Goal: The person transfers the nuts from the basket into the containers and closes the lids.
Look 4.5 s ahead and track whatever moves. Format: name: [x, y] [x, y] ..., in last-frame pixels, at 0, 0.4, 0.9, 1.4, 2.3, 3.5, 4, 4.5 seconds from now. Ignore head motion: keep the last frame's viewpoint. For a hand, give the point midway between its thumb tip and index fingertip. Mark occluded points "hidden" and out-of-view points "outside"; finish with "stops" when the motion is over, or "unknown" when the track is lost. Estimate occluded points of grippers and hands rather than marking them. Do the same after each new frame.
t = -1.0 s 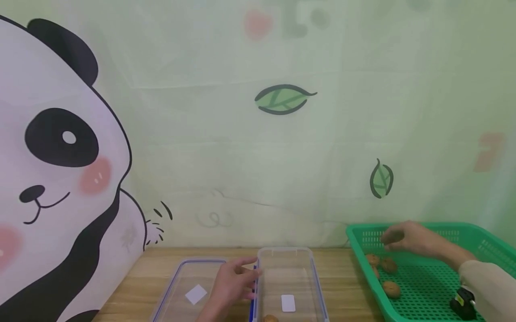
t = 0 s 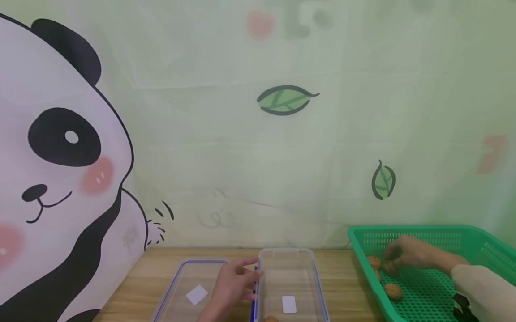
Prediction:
brown walnut: [391, 268] [392, 268] [384, 253] [375, 232] [347, 229] [283, 279] [273, 295] [271, 302]
right hand: [373, 257] [375, 258] [366, 243] [360, 222] [339, 221] [278, 266] [267, 281] [264, 289]

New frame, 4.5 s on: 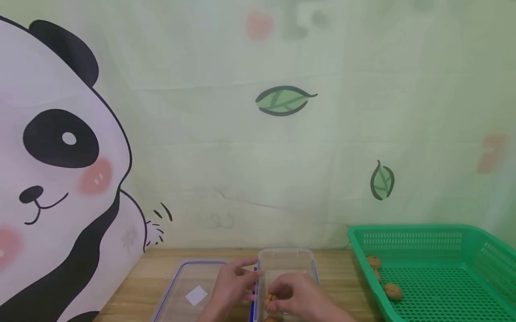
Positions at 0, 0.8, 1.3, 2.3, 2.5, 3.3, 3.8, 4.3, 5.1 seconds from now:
right hand: [264, 290] [264, 301] [267, 287] [300, 240] [312, 231] [350, 217] [358, 222] [364, 233] [372, 263]

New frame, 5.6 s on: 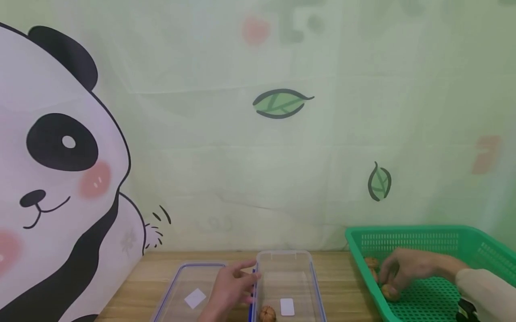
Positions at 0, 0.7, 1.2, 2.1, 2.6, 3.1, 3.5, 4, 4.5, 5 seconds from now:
brown walnut: [389, 292] [381, 271] [373, 243] [347, 230] [321, 245] [297, 267] [287, 285] [283, 304] [281, 312] [283, 315]
right hand: [372, 276] [366, 258] [360, 233] [339, 222] [314, 237] [291, 257] [281, 273] [276, 292] [275, 300] [277, 304]

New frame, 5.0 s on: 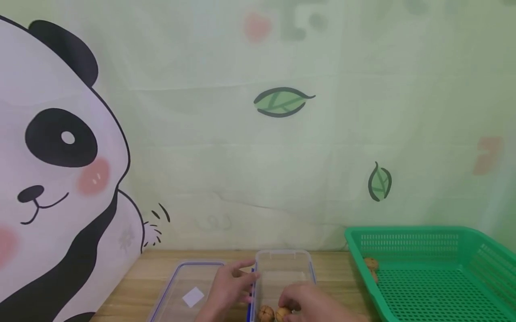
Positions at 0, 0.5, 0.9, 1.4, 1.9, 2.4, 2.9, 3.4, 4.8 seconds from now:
right hand: [277, 304] [276, 306] [276, 305] [275, 295] [293, 257] [322, 219] [344, 203] [352, 214] [356, 248]

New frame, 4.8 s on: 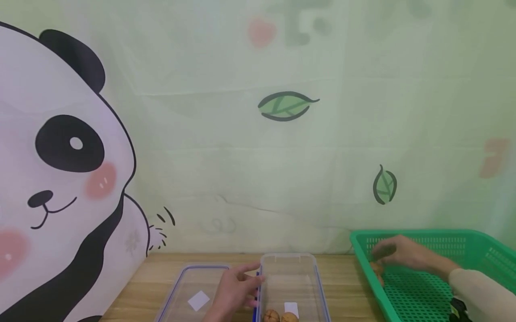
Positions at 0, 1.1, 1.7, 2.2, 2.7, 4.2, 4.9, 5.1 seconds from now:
brown walnut: [377, 267] [385, 271] [380, 241] [365, 231] [343, 244] [303, 306] [304, 317] [305, 318]
right hand: [362, 251] [370, 259] [363, 231] [352, 221] [334, 235] [292, 293] [293, 306] [293, 309]

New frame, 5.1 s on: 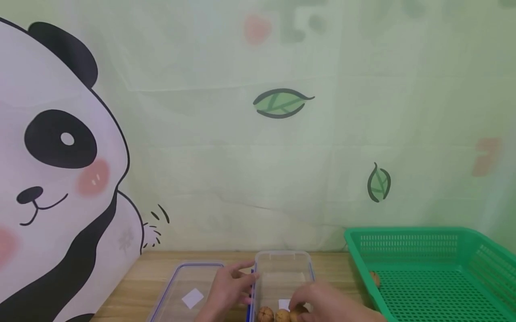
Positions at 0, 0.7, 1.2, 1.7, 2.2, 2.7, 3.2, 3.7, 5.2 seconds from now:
right hand: [287, 305] [287, 308] [284, 299] [296, 272] [324, 240] [347, 225] [357, 233] [359, 249] [363, 267]

